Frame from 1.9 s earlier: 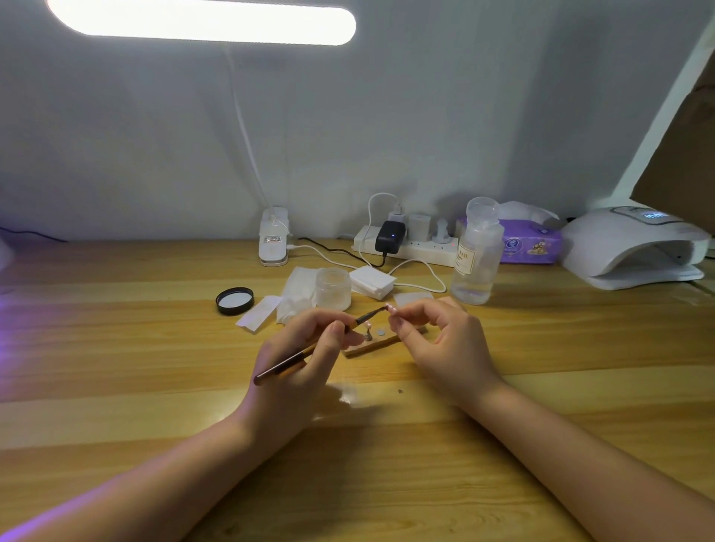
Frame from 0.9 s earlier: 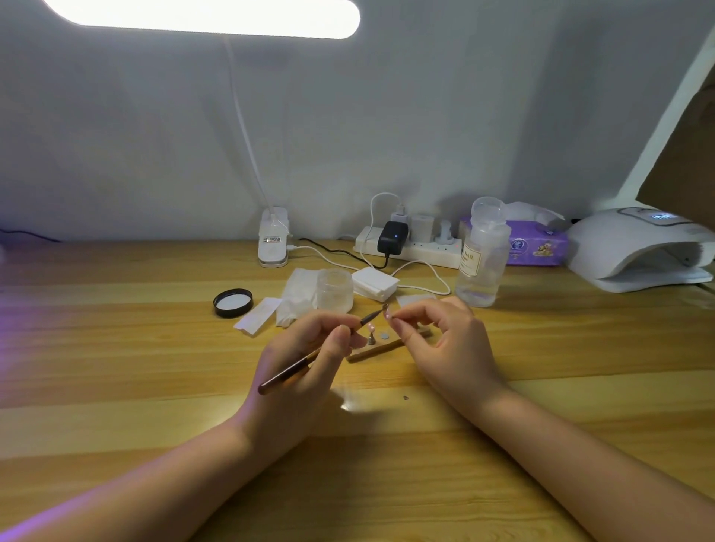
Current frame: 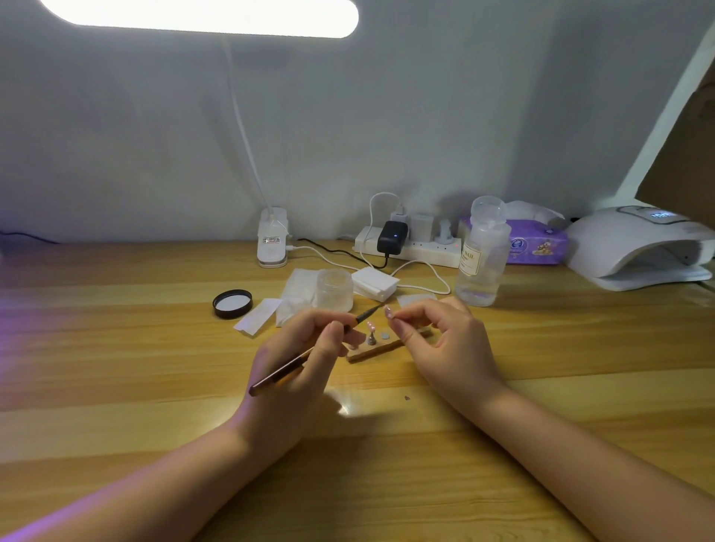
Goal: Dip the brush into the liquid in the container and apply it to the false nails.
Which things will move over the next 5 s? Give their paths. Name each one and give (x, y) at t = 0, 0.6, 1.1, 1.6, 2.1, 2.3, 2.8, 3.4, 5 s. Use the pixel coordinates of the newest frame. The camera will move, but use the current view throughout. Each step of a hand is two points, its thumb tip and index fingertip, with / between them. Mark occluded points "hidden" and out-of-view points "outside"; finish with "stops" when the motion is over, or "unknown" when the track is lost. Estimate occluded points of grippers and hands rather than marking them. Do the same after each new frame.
thin brown nail brush: (314, 350) (316, 353) (321, 357) (321, 339) (333, 340) (333, 340) (338, 343) (340, 346) (328, 365)
pink false nail on metal peg: (389, 313) (391, 311) (391, 312) (398, 306) (387, 322) (390, 326) stops
pink false nail on metal peg: (371, 333) (371, 333) (371, 333) (371, 333) (371, 333) (371, 333) (381, 330) (379, 334) (391, 312)
left hand: (337, 326)/(355, 321) (337, 325)/(356, 327) (346, 333)/(364, 328) (346, 332)/(350, 314) (343, 357)/(359, 316) (343, 356)/(358, 316) (350, 360)/(364, 316) (356, 362)/(368, 320) (351, 337)/(372, 331)
right hand: (393, 323)/(389, 316) (392, 323)/(389, 320) (393, 322)/(390, 319) (394, 317)/(393, 318) (382, 326)/(384, 331) (382, 327)/(385, 330) (377, 333)/(379, 334) (378, 332)/(370, 327) (394, 320)/(387, 313)

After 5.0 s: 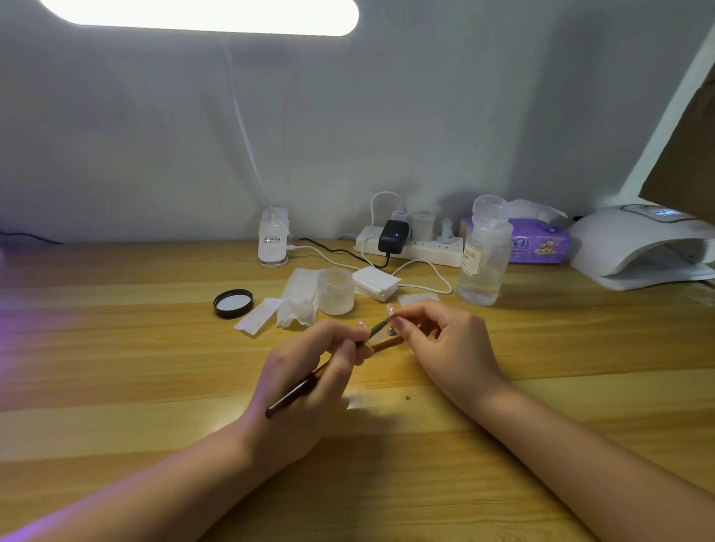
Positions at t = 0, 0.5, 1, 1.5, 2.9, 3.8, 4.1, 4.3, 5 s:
thin brown nail brush: (328, 365) (326, 366) (323, 363) (321, 351) (323, 360) (320, 347) (319, 352) stops
left hand: (351, 337)/(372, 331) (346, 342)/(367, 336) (344, 337)/(367, 336) (342, 329)/(358, 318) (344, 338)/(366, 330) (334, 323)/(357, 317) (338, 326)/(359, 319) (341, 332)/(364, 325) (341, 331)/(364, 324)

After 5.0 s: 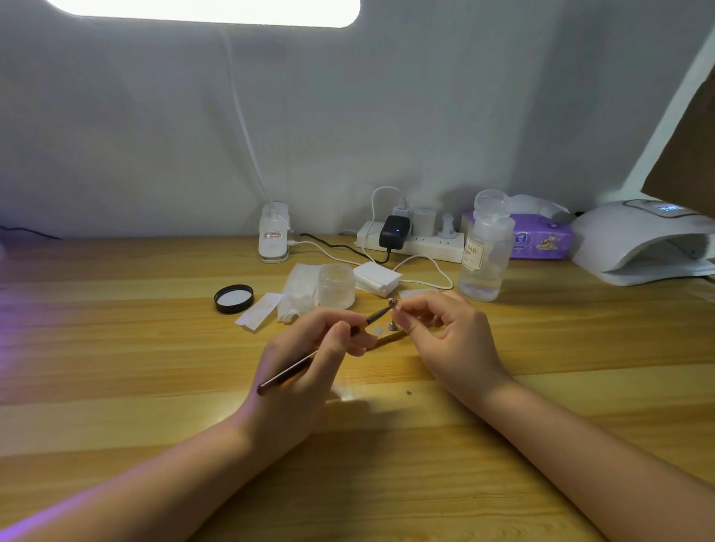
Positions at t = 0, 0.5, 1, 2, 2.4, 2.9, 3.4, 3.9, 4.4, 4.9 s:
left hand: (342, 325)/(365, 319) (338, 319)/(359, 315) (359, 332)/(371, 326) (360, 342)/(371, 330) (353, 326)/(359, 316) (350, 330)/(364, 318) (350, 328)/(363, 319) (353, 326)/(360, 313) (353, 332)/(366, 321) (351, 326)/(361, 313)

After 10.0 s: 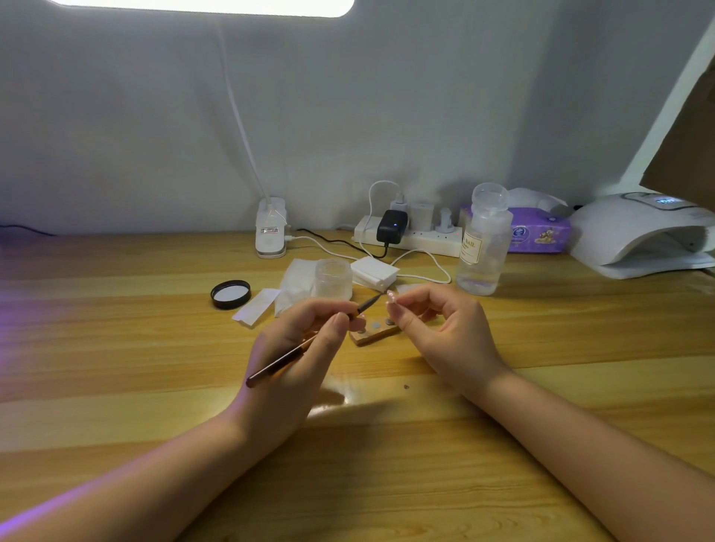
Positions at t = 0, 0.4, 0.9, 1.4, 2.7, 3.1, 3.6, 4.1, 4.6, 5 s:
thin brown nail brush: (314, 340) (320, 348) (311, 338) (320, 342) (319, 343) (313, 346) (331, 346) (324, 353) (320, 350) (327, 328)
left hand: (343, 319)/(357, 309) (353, 328)/(366, 318) (339, 319)/(353, 310) (353, 329)/(367, 315) (350, 324)/(362, 308) (354, 325)/(359, 314) (354, 330)/(367, 302) (348, 333)/(368, 316) (345, 329)/(364, 316) (357, 327)/(357, 303)

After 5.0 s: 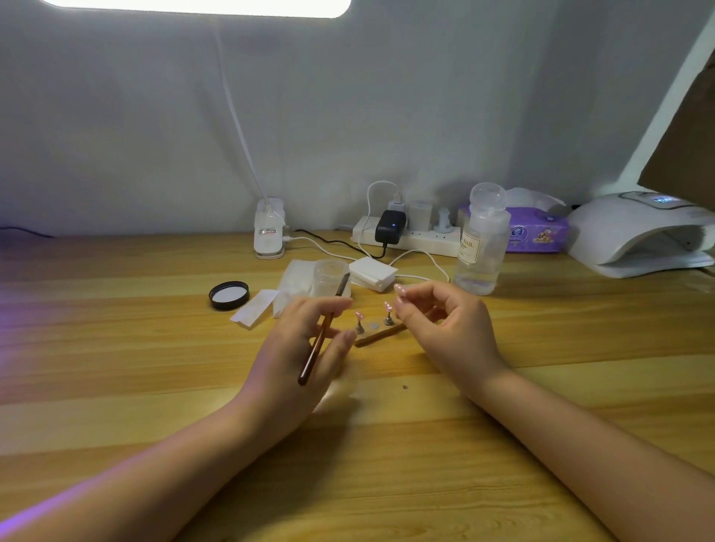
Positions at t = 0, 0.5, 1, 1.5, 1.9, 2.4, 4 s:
thin brown nail brush: (325, 329) (337, 330) (342, 331) (345, 331) (345, 331) (348, 333) (336, 352)
pink false nail on metal peg: (400, 293) (376, 314) (379, 318) (388, 316) stops
pink false nail on metal peg: (360, 322) (360, 322) (360, 322) (360, 322) (360, 322) (369, 323) (392, 304)
wooden nail stand base: (391, 329) (391, 329) (379, 335) (378, 337) (377, 338) (373, 342) (388, 329)
left hand: (355, 328)/(355, 304) (361, 350)/(363, 293) (368, 356)/(370, 296) (371, 362)/(373, 300) (372, 362)/(374, 301) (377, 361)/(374, 300) (359, 335)/(378, 316)
right hand: (397, 302)/(394, 296) (374, 319)/(375, 327) (378, 315)/(381, 323) (373, 314)/(387, 320) (376, 322)/(392, 331) (367, 327)/(362, 318) (390, 313)/(384, 307)

